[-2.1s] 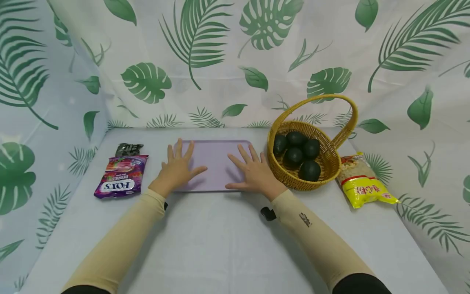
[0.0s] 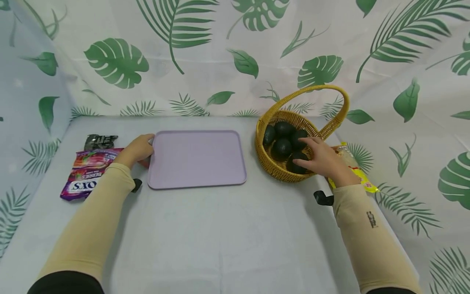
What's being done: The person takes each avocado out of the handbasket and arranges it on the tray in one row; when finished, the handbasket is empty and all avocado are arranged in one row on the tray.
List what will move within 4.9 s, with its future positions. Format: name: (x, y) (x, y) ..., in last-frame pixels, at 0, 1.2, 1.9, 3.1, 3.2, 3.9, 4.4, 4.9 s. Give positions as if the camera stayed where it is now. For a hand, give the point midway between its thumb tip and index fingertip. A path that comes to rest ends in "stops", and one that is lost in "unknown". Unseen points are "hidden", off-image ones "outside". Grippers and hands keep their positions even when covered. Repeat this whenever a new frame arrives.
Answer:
dark green avocado: (297, 163) (296, 161) (303, 154) (245, 159) (242, 161) (237, 166) stops
right hand: (303, 150) (299, 160) (305, 153) (246, 159) (243, 160) (239, 164) stops

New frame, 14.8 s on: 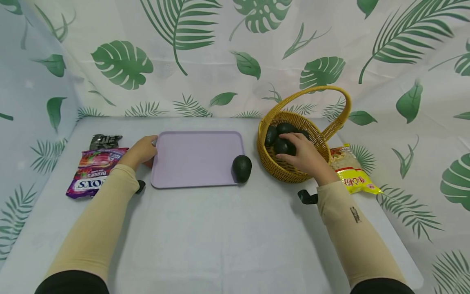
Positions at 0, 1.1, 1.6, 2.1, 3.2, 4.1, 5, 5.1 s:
dark green avocado: hidden (274, 154) (265, 157) (252, 157) (226, 161) (222, 166) stops

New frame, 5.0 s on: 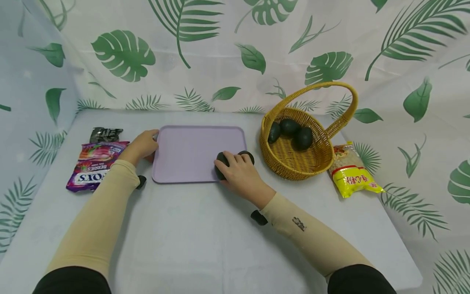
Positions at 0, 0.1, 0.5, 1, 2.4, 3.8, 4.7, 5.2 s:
right hand: (227, 171) (227, 170) (226, 170) (226, 170) (227, 166) (276, 143) (304, 118) (307, 117)

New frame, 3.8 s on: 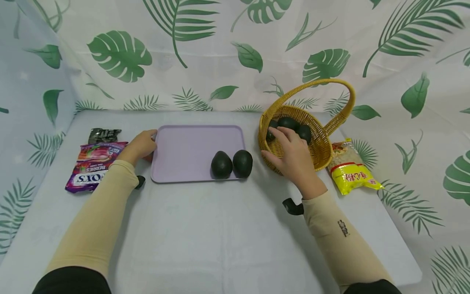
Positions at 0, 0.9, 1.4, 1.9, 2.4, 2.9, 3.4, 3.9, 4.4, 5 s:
right hand: (274, 141) (301, 117) (305, 115) (302, 129) (303, 132) (302, 135) (300, 137) (300, 137) (304, 136) (305, 135)

